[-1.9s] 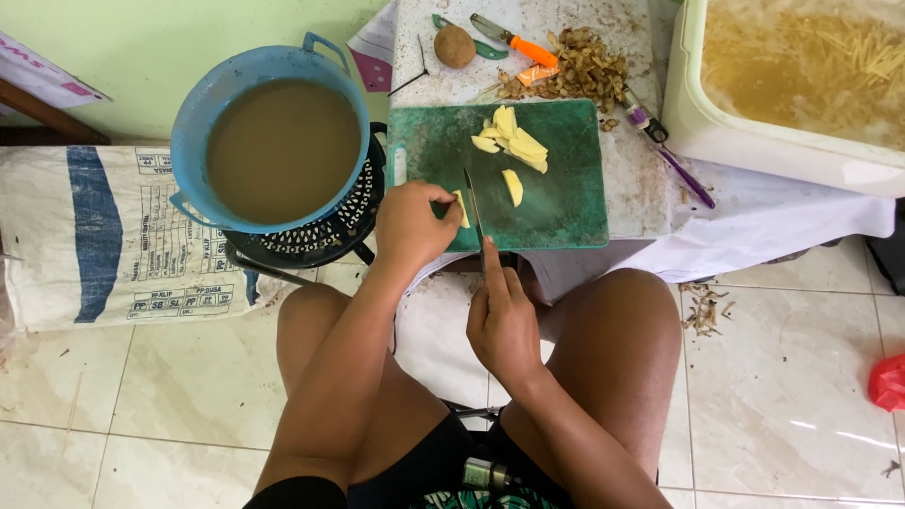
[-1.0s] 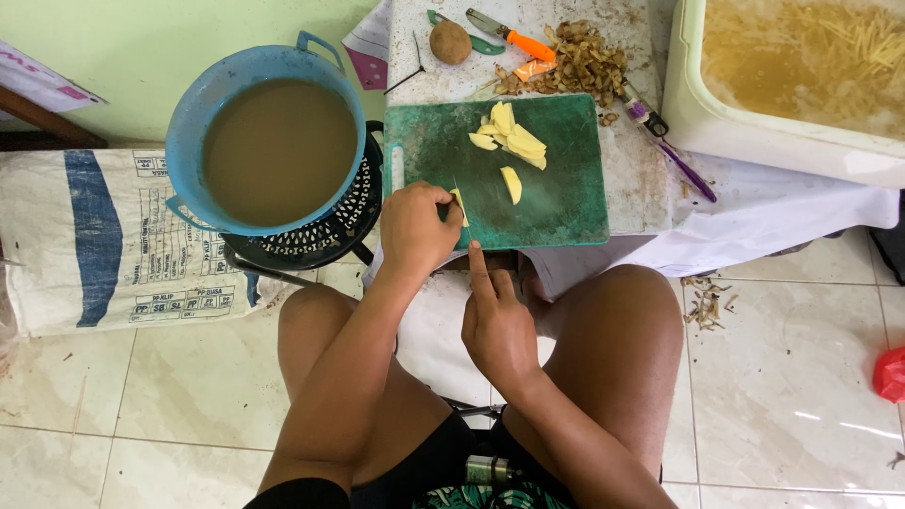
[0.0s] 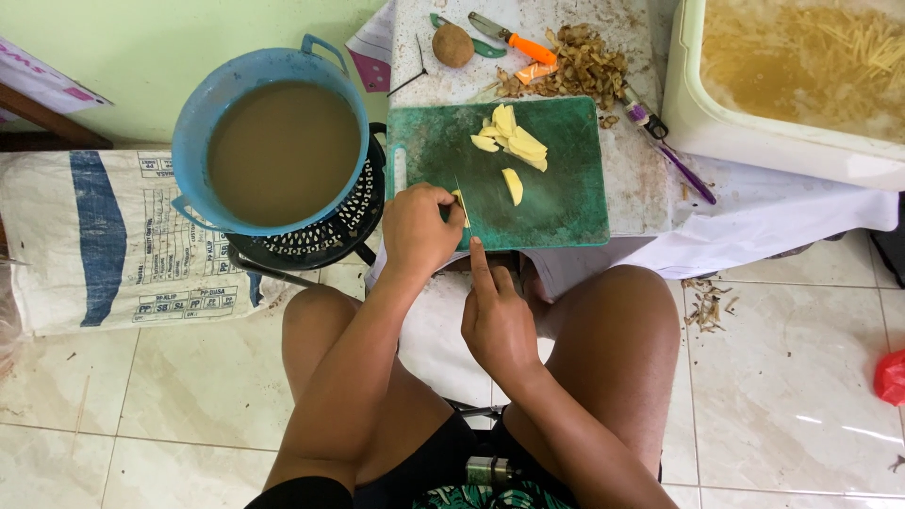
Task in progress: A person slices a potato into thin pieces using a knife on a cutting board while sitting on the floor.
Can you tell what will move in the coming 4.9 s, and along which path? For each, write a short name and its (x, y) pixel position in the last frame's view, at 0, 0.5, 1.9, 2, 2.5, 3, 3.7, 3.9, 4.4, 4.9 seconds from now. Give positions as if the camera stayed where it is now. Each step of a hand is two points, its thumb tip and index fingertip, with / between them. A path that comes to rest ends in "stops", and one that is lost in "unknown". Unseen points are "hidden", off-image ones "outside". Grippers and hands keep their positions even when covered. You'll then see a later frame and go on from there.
black-handled kitchen knife: (470, 232) (467, 218) (465, 219) (465, 218) (473, 246) (485, 258) (520, 266) (533, 258) (495, 247) (482, 249)
right hand: (484, 290)/(473, 240) (477, 276)/(468, 228) (476, 276)/(470, 226) (475, 274)/(469, 225) (487, 306)/(477, 256) (503, 316)/(492, 270) (543, 308)/(537, 266) (553, 307)/(550, 265) (505, 303)/(500, 255) (495, 305)/(484, 257)

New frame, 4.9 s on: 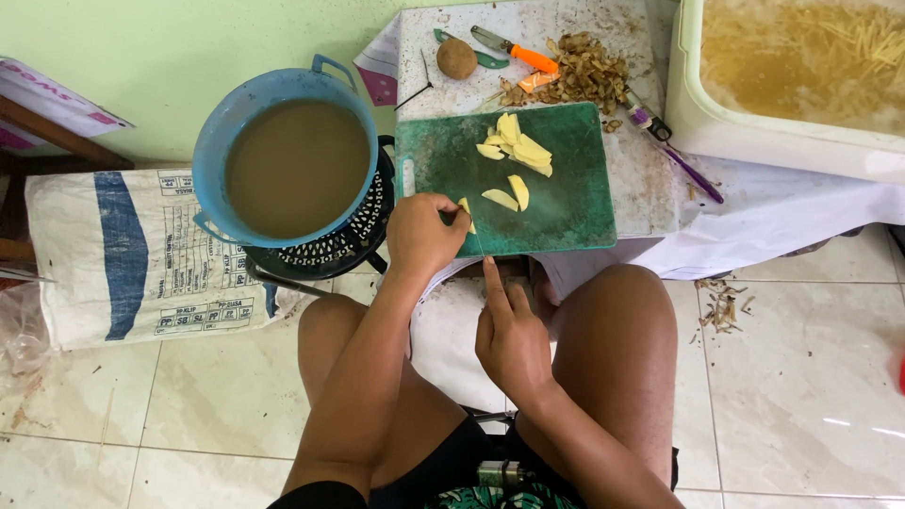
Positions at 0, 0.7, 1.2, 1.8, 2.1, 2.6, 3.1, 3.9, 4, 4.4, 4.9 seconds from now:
black-handled kitchen knife: (482, 250) (480, 249) (476, 242) (471, 227) (476, 239) (478, 248) (474, 226) (501, 244) (504, 239) (507, 239) (499, 243)
left hand: (459, 217)/(456, 215) (458, 216)/(455, 216) (455, 217)/(455, 216) (454, 217)/(455, 215) (456, 219)/(455, 215) (457, 218)/(457, 216) (458, 217)/(457, 214) (453, 217)/(457, 216) (457, 216)/(458, 211) (487, 206)/(466, 175) (492, 201)/(472, 170)
right hand: (497, 305)/(485, 258) (493, 307)/(481, 257) (488, 297)/(479, 250) (482, 284)/(474, 236) (486, 294)/(478, 246) (487, 305)/(481, 255) (483, 282)/(479, 234) (518, 294)/(502, 253) (521, 288)/(503, 249) (527, 287)/(504, 251) (520, 292)/(498, 254)

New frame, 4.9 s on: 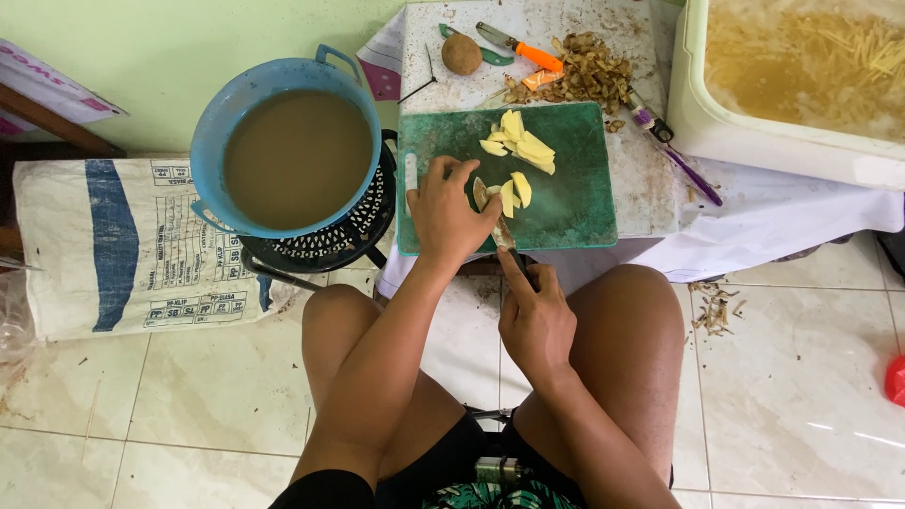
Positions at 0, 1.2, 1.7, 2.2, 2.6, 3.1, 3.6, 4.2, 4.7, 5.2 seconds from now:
black-handled kitchen knife: (502, 238) (478, 244) (477, 243) (476, 240) (475, 236) (472, 224) (471, 223) (485, 258) (507, 233) (509, 231)
left hand: (496, 195)/(475, 164) (451, 207)/(453, 207) (451, 208)/(453, 206) (454, 208)/(456, 205) (452, 209)/(455, 206) (453, 208)/(455, 208) (451, 208)/(455, 208) (454, 211)/(457, 210) (478, 197)/(463, 169) (495, 196)/(475, 158)
right hand: (521, 287)/(501, 248) (487, 298)/(480, 249) (486, 298)/(478, 249) (486, 298)/(479, 248) (485, 295)/(478, 243) (481, 280)/(476, 233) (478, 278)/(475, 230) (502, 320)/(492, 272) (518, 286)/(503, 245) (520, 284)/(504, 243)

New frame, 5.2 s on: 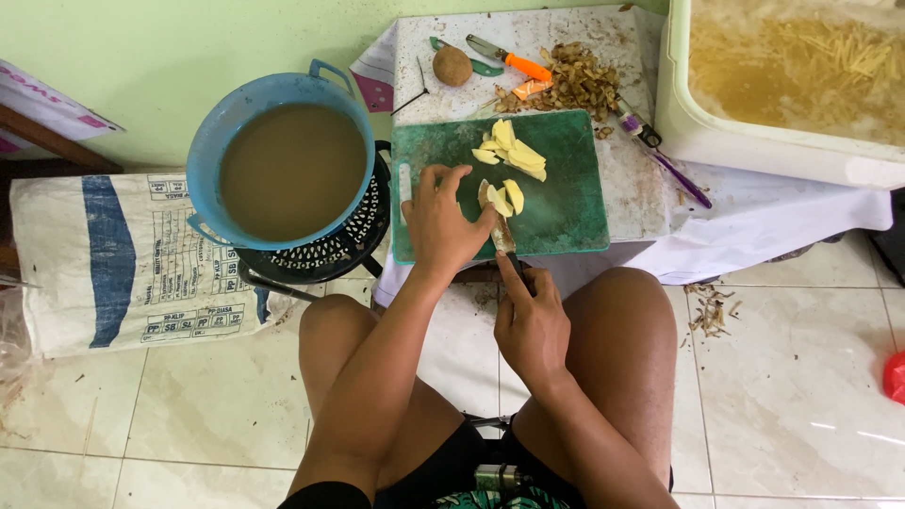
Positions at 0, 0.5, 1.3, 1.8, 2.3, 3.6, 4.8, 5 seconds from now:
black-handled kitchen knife: (503, 240) (497, 246) (476, 244) (468, 248) (467, 247) (463, 229) (495, 262) (507, 237)
thin potato slice: hidden hidden hidden hidden hidden hidden (486, 226) (506, 203)
left hand: (489, 206)/(469, 169) (490, 200)/(464, 161) (447, 215)/(447, 215) (448, 215)/(447, 216) (449, 217)/(447, 216) (447, 219)/(447, 217) (449, 216)/(448, 216) (450, 205)/(450, 203)
right hand: (515, 292)/(499, 252) (510, 299)/(494, 257) (483, 303)/(477, 255) (476, 305)/(470, 256) (475, 307)/(470, 257) (473, 287)/(467, 238) (507, 315)/(499, 265) (515, 291)/(511, 245)

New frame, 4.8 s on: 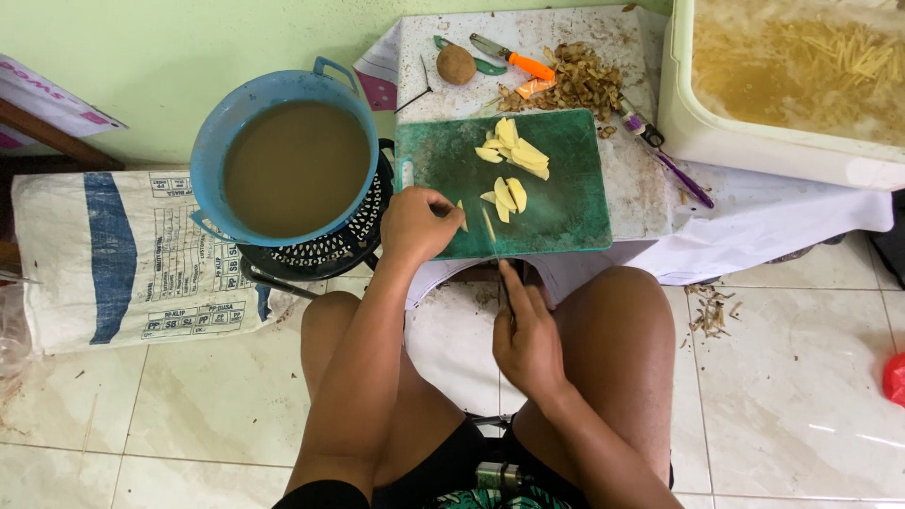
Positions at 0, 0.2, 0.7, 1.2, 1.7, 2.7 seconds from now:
black-handled kitchen knife: (498, 259) (509, 234) (501, 228) (501, 234) (476, 245) (472, 247)
thin potato slice: (488, 223) (508, 201) (496, 191) stops
left hand: (451, 213)/(450, 214) (453, 202)/(453, 200) (488, 199)/(470, 181) (489, 171)/(455, 136) (442, 218)/(441, 191) (447, 218)/(445, 208)
right hand: (509, 312)/(502, 261) (517, 288)/(513, 242) (507, 277)/(496, 239) (507, 289)/(499, 247) (488, 292)/(483, 252) (481, 295)/(474, 253)

